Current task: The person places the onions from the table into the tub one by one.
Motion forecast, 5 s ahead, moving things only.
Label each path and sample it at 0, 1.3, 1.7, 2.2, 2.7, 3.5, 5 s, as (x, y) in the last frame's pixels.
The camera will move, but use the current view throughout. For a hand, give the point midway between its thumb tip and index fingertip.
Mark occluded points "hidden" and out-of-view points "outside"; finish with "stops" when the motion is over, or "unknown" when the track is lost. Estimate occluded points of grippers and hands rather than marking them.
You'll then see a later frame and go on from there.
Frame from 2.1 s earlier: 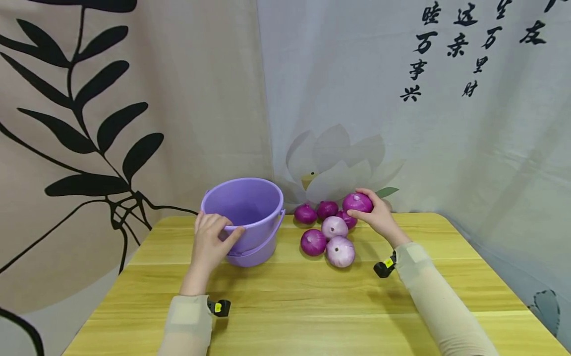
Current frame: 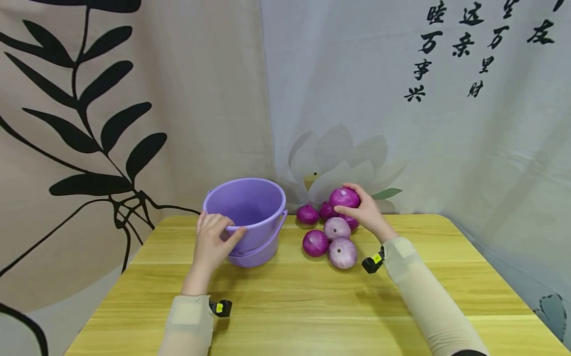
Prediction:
dark purple onion: (344, 201) (332, 196) (328, 194) (321, 192) (310, 191) (292, 191) (260, 188)
right hand: (334, 196) (321, 190) (317, 189) (309, 187) (299, 186) (281, 186) (249, 184)

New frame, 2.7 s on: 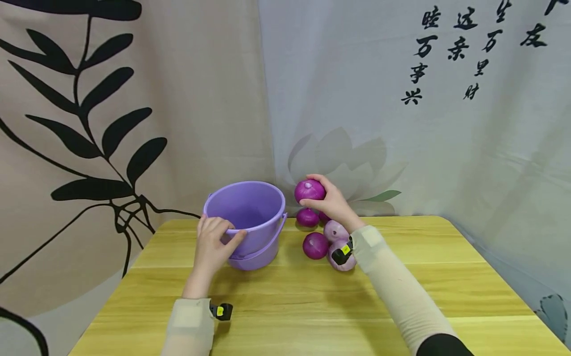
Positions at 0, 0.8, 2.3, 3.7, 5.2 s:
dark purple onion: (310, 193) (291, 193) (259, 190) (245, 203) (257, 223)
right hand: (298, 188) (280, 189) (248, 186) (234, 201) (245, 196)

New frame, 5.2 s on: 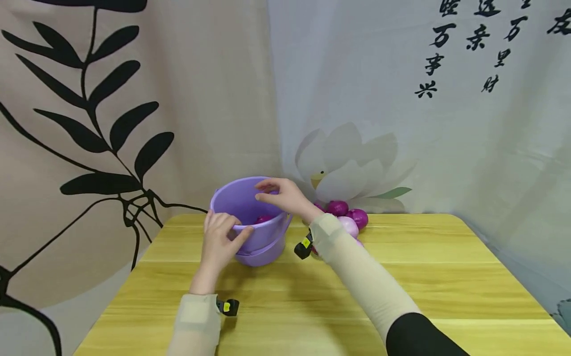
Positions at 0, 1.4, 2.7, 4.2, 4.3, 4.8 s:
right hand: (252, 192) (343, 248) (343, 250) (345, 245) (346, 245) (346, 239)

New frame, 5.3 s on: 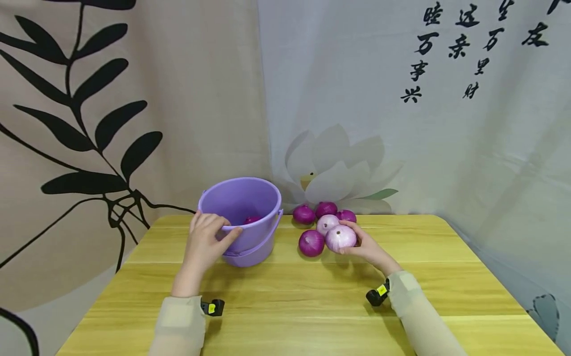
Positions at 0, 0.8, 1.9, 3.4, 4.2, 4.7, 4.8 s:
pale lilac onion: (341, 239) (346, 227) (349, 210) (345, 196) (336, 192) (330, 190) (330, 190)
right hand: (334, 235) (340, 224) (343, 206) (339, 191) (330, 188) (325, 185) (324, 185)

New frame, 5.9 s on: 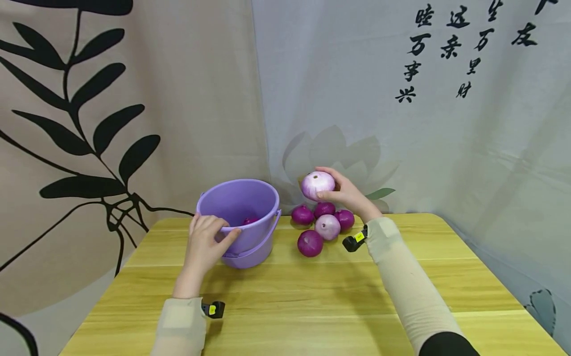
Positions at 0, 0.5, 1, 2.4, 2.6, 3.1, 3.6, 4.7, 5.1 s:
pale lilac onion: (319, 186) (314, 184) (310, 183) (288, 183) (285, 183) (282, 183) (275, 183) (269, 186) (266, 189)
right hand: (311, 182) (307, 179) (303, 178) (283, 178) (280, 179) (276, 179) (269, 179) (263, 183) (261, 186)

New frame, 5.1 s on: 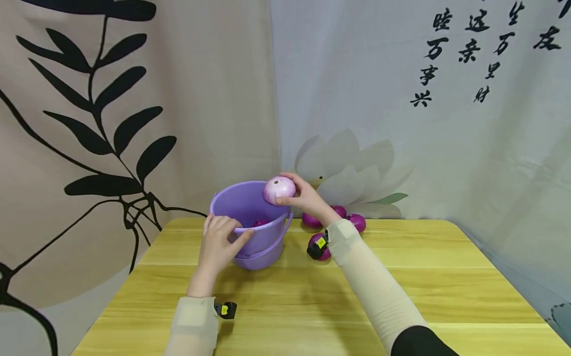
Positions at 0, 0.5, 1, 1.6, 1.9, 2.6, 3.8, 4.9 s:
pale lilac onion: (279, 191) (276, 196) (270, 199) (266, 202) (265, 204) (263, 210) hidden hidden
right hand: (274, 187) (270, 192) (264, 194) (258, 199) (257, 201) (256, 206) (269, 202) (313, 232)

